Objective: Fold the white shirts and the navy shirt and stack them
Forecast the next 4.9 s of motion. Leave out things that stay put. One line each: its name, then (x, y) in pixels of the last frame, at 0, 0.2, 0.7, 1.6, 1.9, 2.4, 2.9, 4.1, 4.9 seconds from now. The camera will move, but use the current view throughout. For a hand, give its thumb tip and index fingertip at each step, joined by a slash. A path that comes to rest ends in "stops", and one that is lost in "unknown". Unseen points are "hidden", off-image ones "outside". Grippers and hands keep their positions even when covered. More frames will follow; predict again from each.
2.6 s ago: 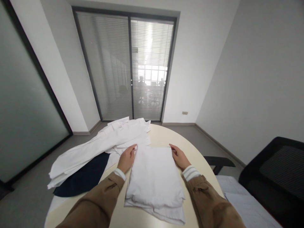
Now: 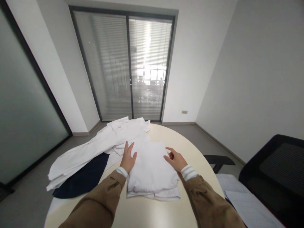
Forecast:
white shirt: (152, 168) (152, 169) (152, 169) (151, 170) (148, 172) (146, 179) (148, 178) stops
left hand: (136, 151)/(135, 143) (146, 176)/(148, 163) (143, 193)/(146, 190) (147, 201)/(152, 196) (147, 209)/(152, 205) (143, 158)/(141, 150) (143, 160)/(140, 151) (141, 173)/(143, 161) (136, 160)/(135, 153)
right hand: (165, 156)/(166, 149) (165, 157)/(165, 149) (165, 163)/(162, 155) (155, 174)/(154, 158) (137, 157)/(138, 145) (145, 155)/(145, 149) (148, 161)/(151, 149) (150, 177)/(149, 160) (157, 158)/(161, 149)

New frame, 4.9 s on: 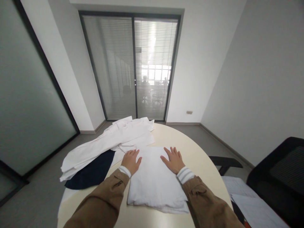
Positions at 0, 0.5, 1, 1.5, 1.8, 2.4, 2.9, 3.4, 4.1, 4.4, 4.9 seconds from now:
white shirt: (154, 177) (155, 176) (157, 170) (157, 169) (158, 167) (158, 168) (159, 168) (153, 169) (157, 167) (167, 159) (180, 145)
left hand: (140, 158)/(140, 151) (142, 157)/(138, 149) (144, 158)/(143, 146) (144, 162)/(145, 153) (143, 157)/(144, 153) (139, 156)/(139, 156) (145, 158)/(147, 151) (149, 173)/(148, 156) (151, 176)/(151, 160) (148, 170)/(146, 157) (147, 170)/(146, 158)
right hand: (161, 157)/(165, 149) (167, 153)/(170, 144) (168, 157)/(167, 150) (170, 163)/(166, 151) (171, 157)/(169, 152) (171, 159)/(170, 156) (174, 152)/(169, 152) (149, 183)/(149, 161) (149, 181)/(155, 160) (158, 166)/(166, 154) (169, 144)/(180, 141)

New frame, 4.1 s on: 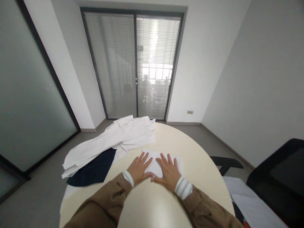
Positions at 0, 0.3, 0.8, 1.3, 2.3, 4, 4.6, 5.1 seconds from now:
white shirt: (159, 165) (169, 157) (181, 143) (183, 139) (189, 139) stops
white shirt: (112, 138) (112, 138) (112, 138) (112, 138) (112, 143) (147, 158) (152, 163) (153, 165)
left hand: (152, 175)/(152, 158) (149, 168)/(147, 156) (149, 169)/(148, 157) (149, 169)/(148, 157) (125, 145)/(129, 138) (124, 150)/(121, 139) (135, 174)/(138, 173) (126, 141)/(127, 138)
right hand: (151, 179)/(157, 159) (159, 165)/(167, 153) (171, 143)/(181, 141) (173, 137)/(184, 137) (161, 153)/(161, 149) unknown

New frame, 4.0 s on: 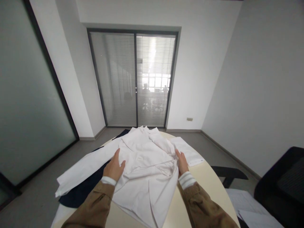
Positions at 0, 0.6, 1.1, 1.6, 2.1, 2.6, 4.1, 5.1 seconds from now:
white shirt: (146, 170) (151, 176) (152, 177) (155, 176) (155, 175) (155, 173) (159, 181) (159, 184)
left hand: (123, 161)/(119, 150) (133, 188)/(136, 187) (125, 151)/(126, 148) (124, 152)/(125, 146) (122, 153)/(123, 146) (122, 153)/(122, 146) (122, 176)/(114, 155) (115, 183)/(121, 161)

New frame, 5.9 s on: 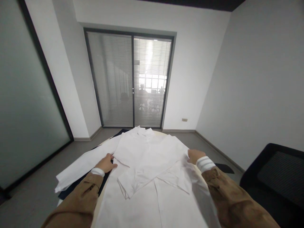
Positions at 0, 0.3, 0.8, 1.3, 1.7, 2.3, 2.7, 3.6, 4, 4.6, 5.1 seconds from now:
white shirt: (153, 177) (151, 176) (152, 176) (152, 173) (151, 169) (152, 171) (152, 168) (150, 157) (149, 156) (150, 159) (155, 163)
left hand: (116, 164)/(113, 159) (117, 153)/(115, 157) (116, 155)/(117, 155) (117, 155)/(117, 155) (119, 154)/(117, 151) (122, 147)/(123, 147) (122, 148)/(122, 147) (126, 148)/(128, 141) (124, 148)/(126, 143) (124, 148)/(126, 145) (138, 153)/(136, 145)
right hand: (184, 163)/(185, 158) (149, 164)/(151, 153) (139, 165)/(142, 155) (134, 167)/(140, 156) (133, 171)/(135, 158) (132, 179)/(133, 163) (131, 152)/(134, 144) (131, 142)/(132, 136) (129, 140)/(131, 137) (130, 152)/(130, 150) (135, 143)/(133, 147)

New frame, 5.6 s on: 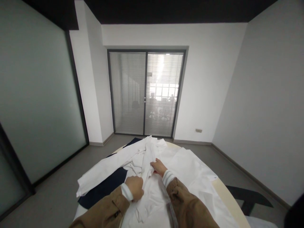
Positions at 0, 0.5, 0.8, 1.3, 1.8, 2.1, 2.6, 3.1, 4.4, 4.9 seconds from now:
white shirt: (171, 179) (174, 184) (175, 187) (176, 191) (177, 190) (177, 189) (175, 184) (172, 180) (177, 188) (174, 188)
left hand: (142, 192)/(140, 190) (166, 197)/(156, 198) (160, 217)/(157, 213) outside outside outside (176, 227)/(181, 217) outside/(182, 221) (163, 193)/(166, 186) (163, 194)/(165, 188)
right hand: (149, 165)/(149, 162) (156, 167)/(157, 160) (157, 169)/(159, 161) (157, 170)/(156, 162) (163, 170)/(160, 164) (162, 171)/(159, 164) (146, 169)/(146, 160) (151, 164)/(149, 156) (198, 166)/(199, 169) (183, 165)/(176, 158)

